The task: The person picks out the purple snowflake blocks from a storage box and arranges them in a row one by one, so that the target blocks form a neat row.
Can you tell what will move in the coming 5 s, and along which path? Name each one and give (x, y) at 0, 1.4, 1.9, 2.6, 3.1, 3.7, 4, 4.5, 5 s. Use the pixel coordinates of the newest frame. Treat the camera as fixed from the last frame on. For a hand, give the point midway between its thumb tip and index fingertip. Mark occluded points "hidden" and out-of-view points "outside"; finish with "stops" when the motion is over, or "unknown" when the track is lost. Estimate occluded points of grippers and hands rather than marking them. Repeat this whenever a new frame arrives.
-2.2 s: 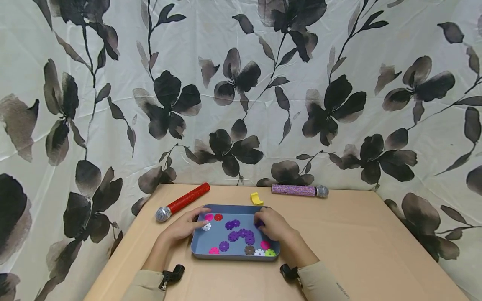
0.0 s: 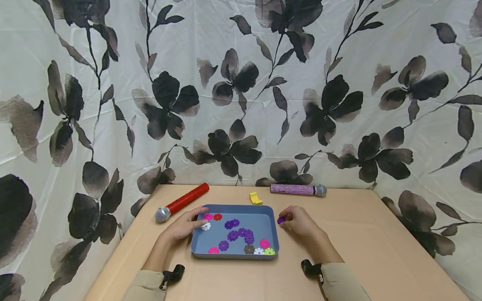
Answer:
purple snowflake block: (249, 239) (249, 239) (249, 239) (249, 239) (249, 238) (255, 228) (263, 220) (276, 212) (287, 213)
right hand: (279, 222) (268, 211) (251, 229) (246, 240) (247, 240) (253, 230) (261, 221) (276, 212) (286, 213)

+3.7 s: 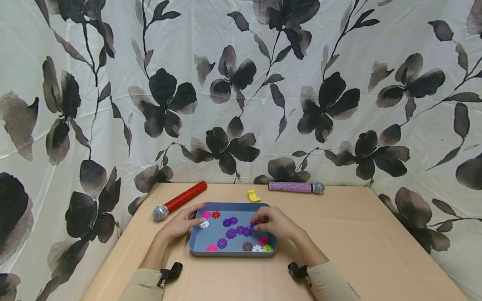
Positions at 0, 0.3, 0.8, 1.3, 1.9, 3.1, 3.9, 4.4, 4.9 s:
purple snowflake block: (253, 226) (262, 217) (275, 209) (285, 210) (289, 217) stops
right hand: (251, 228) (259, 219) (274, 210) (284, 211) (289, 219) (288, 219) (274, 203) (253, 206) (243, 219)

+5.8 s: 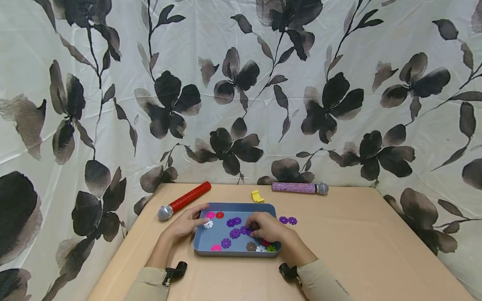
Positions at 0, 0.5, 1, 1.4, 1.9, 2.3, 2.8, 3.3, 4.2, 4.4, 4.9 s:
purple snowflake block: (250, 232) (251, 232) (252, 228) (266, 214) (294, 211) (301, 218) (302, 220) (301, 220) hidden hidden (301, 221)
right hand: (247, 234) (248, 235) (249, 230) (263, 216) (294, 212) (300, 221) (300, 223) (300, 220) (272, 208) (264, 209) (246, 212)

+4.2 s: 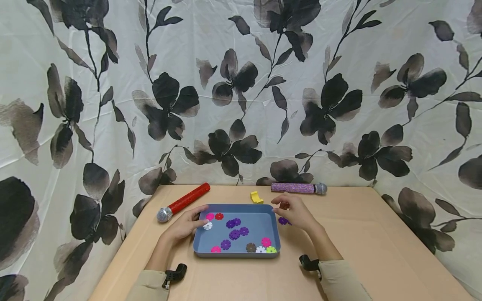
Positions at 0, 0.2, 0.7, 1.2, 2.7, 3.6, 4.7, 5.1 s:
purple snowflake block: (244, 232) (244, 232) (244, 232) (244, 232) (253, 222) (282, 209) (308, 213) (309, 218)
right hand: (272, 209) (263, 210) (246, 214) (241, 226) (250, 224) (281, 210) (309, 215) (309, 219)

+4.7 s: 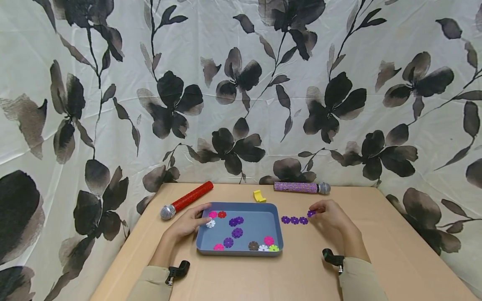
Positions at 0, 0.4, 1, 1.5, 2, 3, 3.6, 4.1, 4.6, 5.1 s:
right hand: (312, 215) (312, 219) (313, 222) (309, 203) (292, 198) (250, 214) (236, 227) (233, 234) stops

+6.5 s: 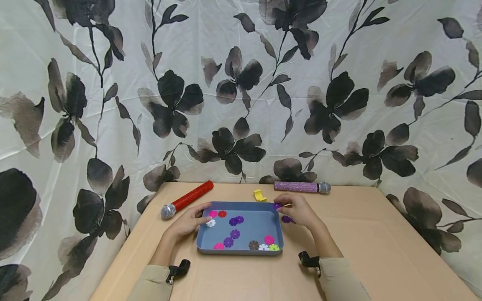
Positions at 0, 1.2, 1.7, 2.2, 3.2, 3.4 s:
purple snowflake block: (277, 207) (313, 212) (320, 218) stops
right hand: (274, 207) (313, 213) (321, 219) (322, 223) (321, 224) (320, 219)

